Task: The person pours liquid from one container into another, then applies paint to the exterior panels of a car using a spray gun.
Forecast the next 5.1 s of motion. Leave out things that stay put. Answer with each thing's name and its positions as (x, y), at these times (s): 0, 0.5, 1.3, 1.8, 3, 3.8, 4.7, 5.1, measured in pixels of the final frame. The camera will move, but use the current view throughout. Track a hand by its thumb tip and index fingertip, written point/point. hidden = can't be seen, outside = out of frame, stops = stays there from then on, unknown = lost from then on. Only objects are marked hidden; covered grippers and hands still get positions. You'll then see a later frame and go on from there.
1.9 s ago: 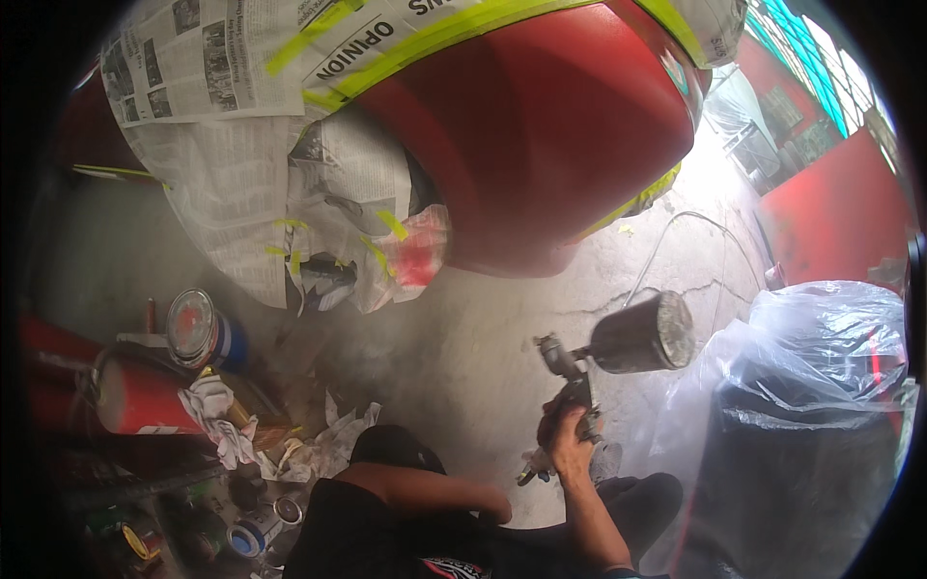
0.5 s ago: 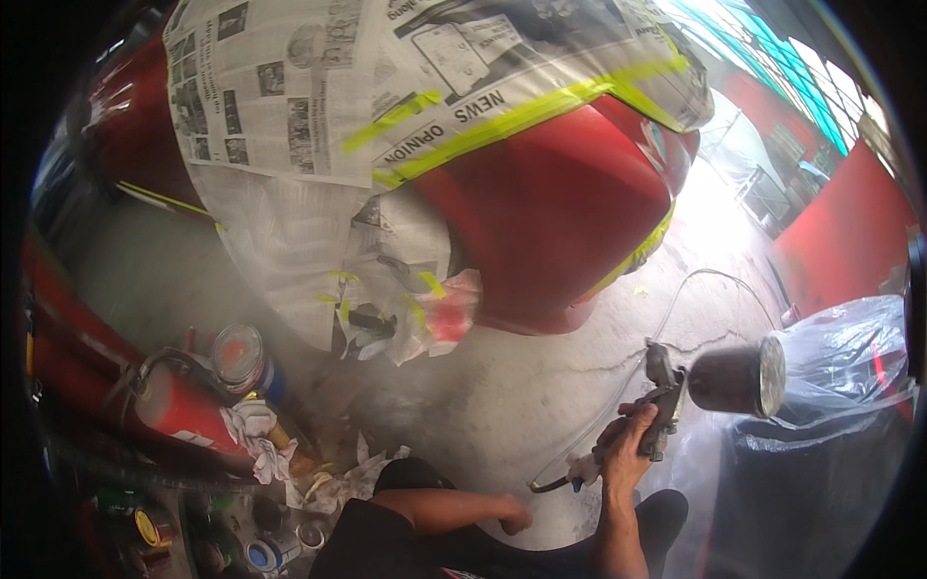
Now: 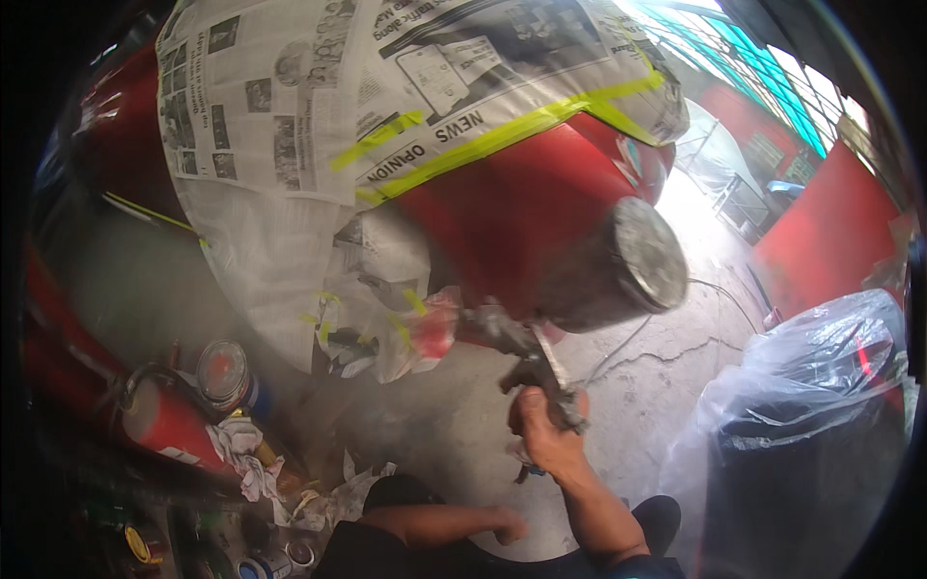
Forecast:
metal spray gun with paint cup: (550, 330) (697, 353) (770, 304) (722, 190) (609, 403) outside outside outside
round metal paint cup lid: (650, 255) (792, 324) (832, 263) (776, 82) (602, 334) outside outside outside
left hand: (502, 535)/(502, 538) (501, 536)/(505, 539) (501, 529)/(513, 535) (504, 531)/(514, 532) (529, 445)/(528, 423) outside outside outside
right hand: (533, 383)/(520, 391) (671, 374)/(639, 385) (760, 302)/(732, 322) (754, 213)/(696, 246) (646, 459)/(627, 442) outside outside outside

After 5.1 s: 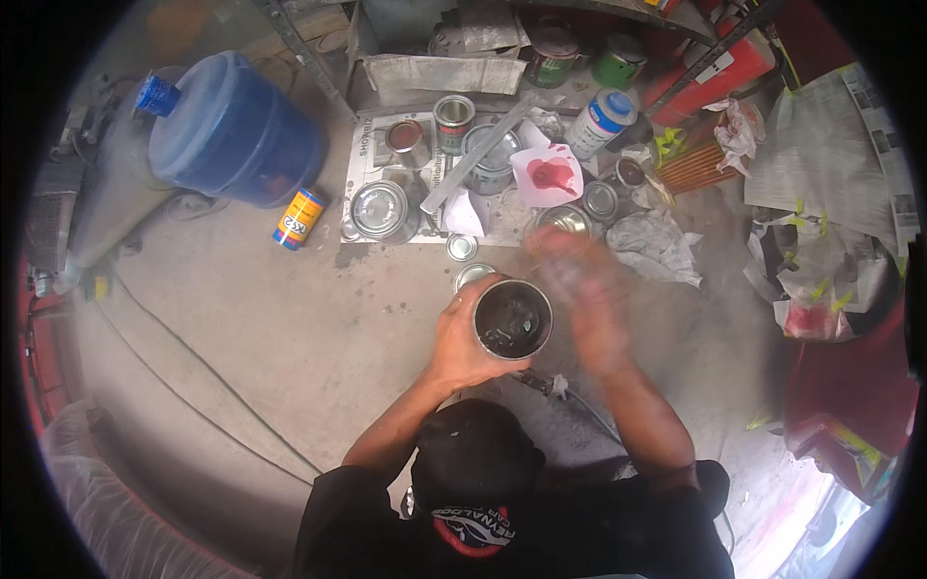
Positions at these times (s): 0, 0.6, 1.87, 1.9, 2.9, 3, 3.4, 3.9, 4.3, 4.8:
metal spray gun with paint cup: (511, 330) (475, 298) (555, 334) (558, 337) (568, 324) (569, 319) (575, 313) (572, 302) (568, 290) (547, 288)
round metal paint cup lid: (565, 271) (638, 233) hidden hidden hidden hidden hidden hidden hidden hidden
large blue, yellow and white can: (562, 229) (562, 229) (679, 305) (678, 310) (681, 347) (672, 353) (657, 364) (649, 327) (648, 293) (627, 262)
left hand: (530, 349)/(503, 278) (505, 316)/(466, 253) (568, 366)/(550, 283) (568, 367)/(551, 284) (569, 358)/(556, 271) (570, 356)/(556, 266) (575, 351)/(555, 266) (573, 341)/(554, 246) (572, 325)/(556, 242) (562, 316)/(542, 240)
right hand: (589, 279)/(558, 248) (652, 248)/(669, 243) (661, 334)/(725, 285) (662, 338)/(722, 290) (660, 361)/(598, 362) (655, 366)/(590, 370) (638, 375)/(558, 388) (647, 339)/(577, 342) (638, 321)/(576, 320) (617, 297)/(571, 283)

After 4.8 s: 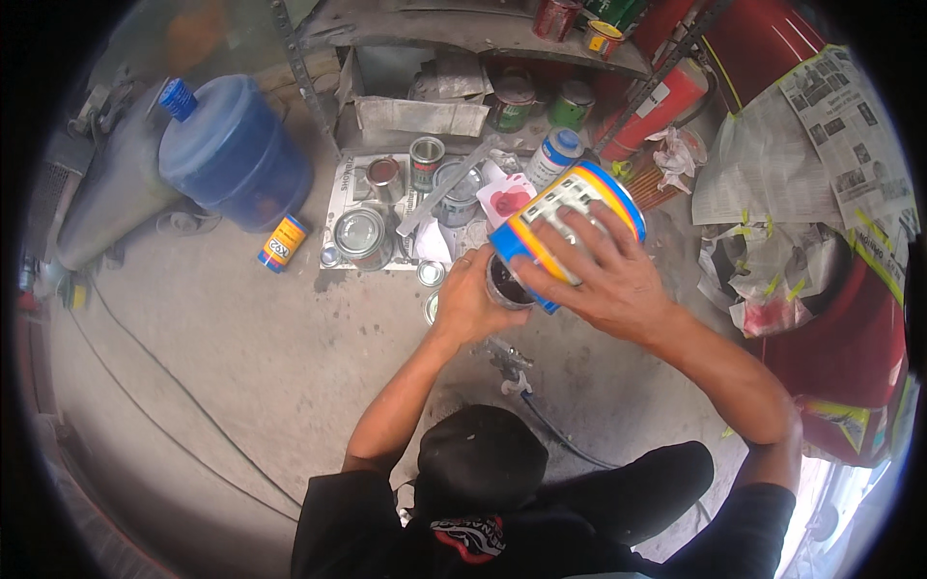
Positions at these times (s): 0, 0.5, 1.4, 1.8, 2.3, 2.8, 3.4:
metal spray gun with paint cup: (507, 292) (456, 313) (487, 312) (513, 281) (522, 264) (492, 280) (581, 272)
round metal paint cup lid: hidden (597, 246) (580, 276) (628, 256) (600, 282) (602, 325) (711, 325)
large blue, yellow and white can: (566, 233) (522, 262) (519, 253) (519, 253) hidden hidden hidden
left hand: (522, 317)/(501, 251) (475, 335)/(448, 279) (502, 343)/(485, 280) (532, 315)/(518, 245) (539, 299)/(539, 232) (527, 302)/(543, 245) (614, 301)/(632, 211)
right hand: (566, 279)/(525, 259) (503, 291)/(550, 252) (585, 283)/(588, 268) (607, 266)/(630, 238) (551, 323)/(573, 284) (548, 341)/(553, 306) (641, 324)/(674, 255)

